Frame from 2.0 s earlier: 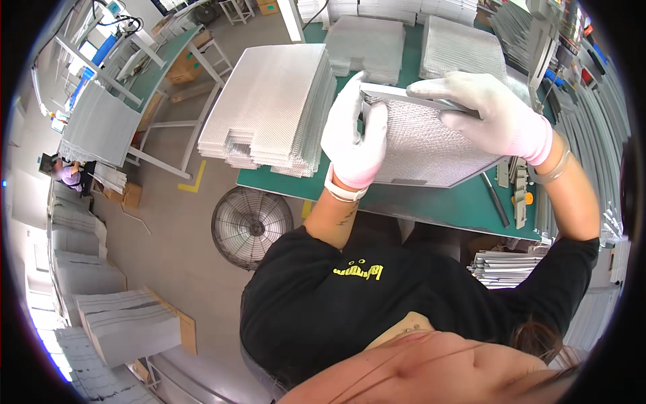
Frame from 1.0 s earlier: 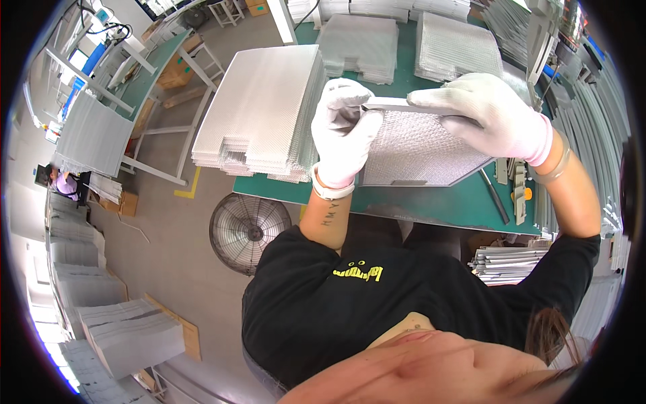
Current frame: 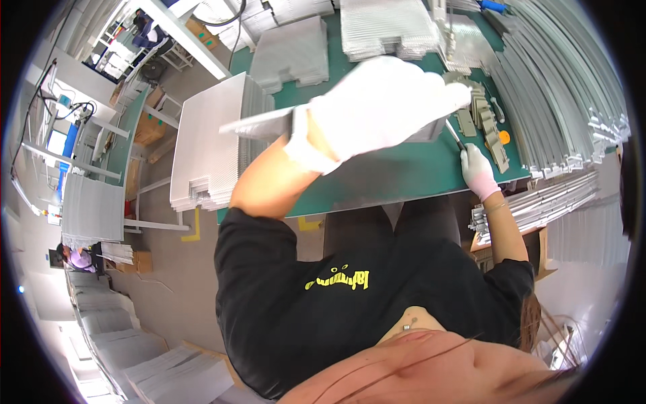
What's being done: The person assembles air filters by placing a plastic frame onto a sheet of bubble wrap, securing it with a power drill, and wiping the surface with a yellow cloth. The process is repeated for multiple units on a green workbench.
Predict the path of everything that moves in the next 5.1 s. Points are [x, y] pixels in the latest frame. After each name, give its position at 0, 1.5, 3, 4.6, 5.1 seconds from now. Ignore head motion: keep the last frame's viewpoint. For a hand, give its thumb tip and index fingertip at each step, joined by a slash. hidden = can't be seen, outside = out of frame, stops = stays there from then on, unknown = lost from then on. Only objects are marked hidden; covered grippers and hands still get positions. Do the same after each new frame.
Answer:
framed metal mesh filter: [343, 123] [347, 117] [337, 110] [351, 180] [372, 182]
small mallet with black handle: [457, 139] [526, 106] [454, 137] stops
left hand: [420, 108]/[446, 97] [438, 109]/[429, 81] [442, 106]/[437, 101] [360, 253]/[360, 250] [328, 139]/[311, 135]
right hand: [462, 152]/[464, 149] [519, 157]/[510, 121] unknown

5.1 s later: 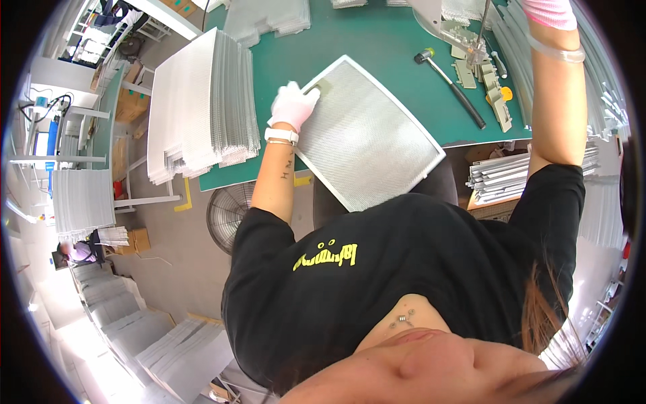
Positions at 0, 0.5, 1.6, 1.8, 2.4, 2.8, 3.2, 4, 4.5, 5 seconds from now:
framed metal mesh filter: [363, 134] [406, 172] [427, 182] [437, 185] [415, 170] [341, 66] [312, 103] [369, 116] [388, 119] [383, 110]
orange power drill with gray screw feeder: hidden [421, 30] [392, 56] [403, 73] [430, 14] [556, 28] hidden hidden hidden hidden
yellow plastic scraper: [506, 94] [506, 94] [506, 94] [506, 94] [506, 94] [506, 94] [502, 86] [496, 74] [458, 64] [361, 130]
left hand: [314, 89]/[296, 86] [404, 159]/[393, 152] [415, 171]/[421, 150] [417, 171]/[422, 150] [408, 155]/[405, 136] [244, 69]/[240, 72] [252, 122]/[251, 104] [344, 164]/[366, 167] [380, 211]/[389, 206] [339, 125]/[348, 113]

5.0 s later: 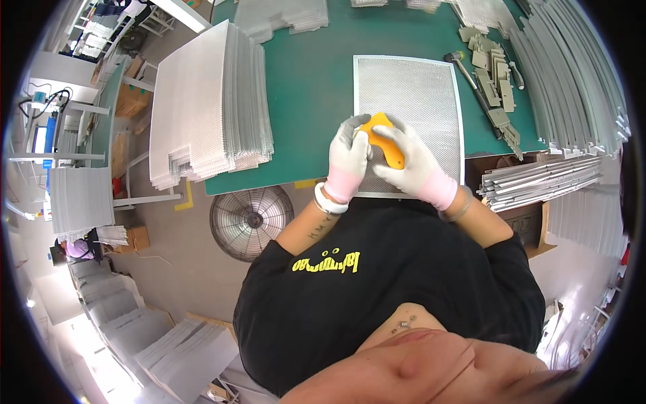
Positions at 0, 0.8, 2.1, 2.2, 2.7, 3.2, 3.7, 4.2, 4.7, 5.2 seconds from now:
yellow plastic scraper: [383, 137] [375, 70] [374, 60] [373, 58] [360, 57] [358, 57] [362, 58] [375, 58] [515, 97] [524, 108]
left hand: [361, 131]/[369, 118] [388, 142]/[373, 108] [388, 140]/[373, 108] [388, 140]/[373, 107] [389, 140]/[375, 107] [390, 140]/[374, 107] [391, 141]/[375, 107] [388, 140]/[373, 107] [354, 162]/[337, 143] [382, 166]/[391, 157]
right hand: [386, 159]/[379, 130] [384, 82]/[376, 69] [368, 74]/[374, 69] [368, 72]/[374, 67] [360, 66]/[368, 60] [358, 68]/[370, 59] [356, 69]/[370, 59] [356, 67]/[357, 57] [506, 101]/[514, 93] [496, 120]/[493, 101]

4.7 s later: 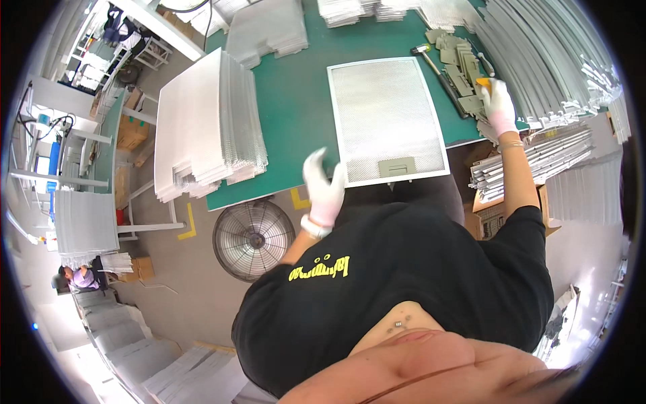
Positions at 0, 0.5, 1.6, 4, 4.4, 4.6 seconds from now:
framed metal mesh filter: [386, 119] [387, 116] [369, 78] hidden hidden hidden
notched metal mesh sheet: hidden hidden hidden [141, 101] [347, 114] [335, 108]
left hand: [342, 167]/[324, 152] [367, 167]/[376, 160] [418, 176]/[416, 152] [129, 165]/[131, 161] [381, 179]/[353, 167] [350, 152]/[331, 130]
right hand: [477, 89]/[484, 81] [473, 110]/[467, 93] [440, 151]/[432, 121] [490, 116]/[483, 104] [386, 133]/[374, 116] [372, 119]/[353, 102]

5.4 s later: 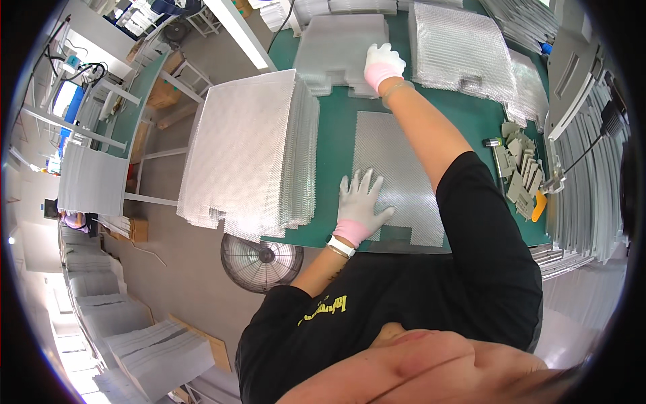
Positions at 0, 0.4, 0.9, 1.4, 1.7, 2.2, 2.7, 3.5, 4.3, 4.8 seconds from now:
notched metal mesh sheet: [343, 53] [344, 52] [342, 49] [345, 47] [405, 185] [405, 173] [401, 173] [405, 174] [405, 174] hidden
notched metal mesh sheet: [460, 47] [460, 47] [460, 47] [460, 47] [460, 47] [460, 47] [460, 47] [460, 47] [467, 52] [405, 169]
left hand: [391, 209]/[378, 176] [391, 208]/[379, 175] [391, 207]/[379, 176] [387, 197]/[372, 165] [347, 203]/[347, 169] [370, 188]/[350, 161] [370, 191]/[351, 164] [376, 176]/[366, 152] [424, 32]/[401, 10] [376, 217]/[363, 187]
right hand: [375, 61]/[377, 52] [356, 76]/[375, 56] [362, 40]/[379, 21] [434, 38]/[477, 8] [437, 226]/[473, 200] [445, 220]/[452, 199] [439, 219]/[444, 202] [502, 87]/[514, 81] [538, 59]/[533, 40] [446, 224]/[458, 197]

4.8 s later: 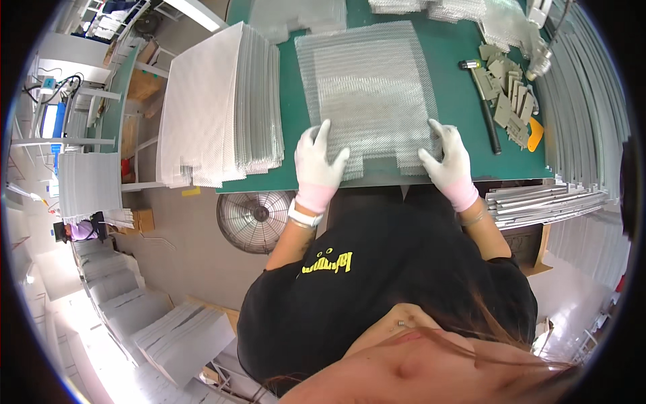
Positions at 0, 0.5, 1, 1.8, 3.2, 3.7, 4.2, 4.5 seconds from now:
notched metal mesh sheet: [298, 15] [298, 15] [298, 15] outside [367, 102] [367, 99] [367, 93] [368, 100]
left hand: [347, 151]/[327, 121] [350, 143]/[333, 118] [350, 144]/[334, 118] [350, 132]/[341, 117] [346, 141]/[315, 114] stops
right hand: [425, 151]/[433, 119] [418, 143]/[426, 117] [419, 144]/[424, 122] outside [420, 141]/[422, 121] stops

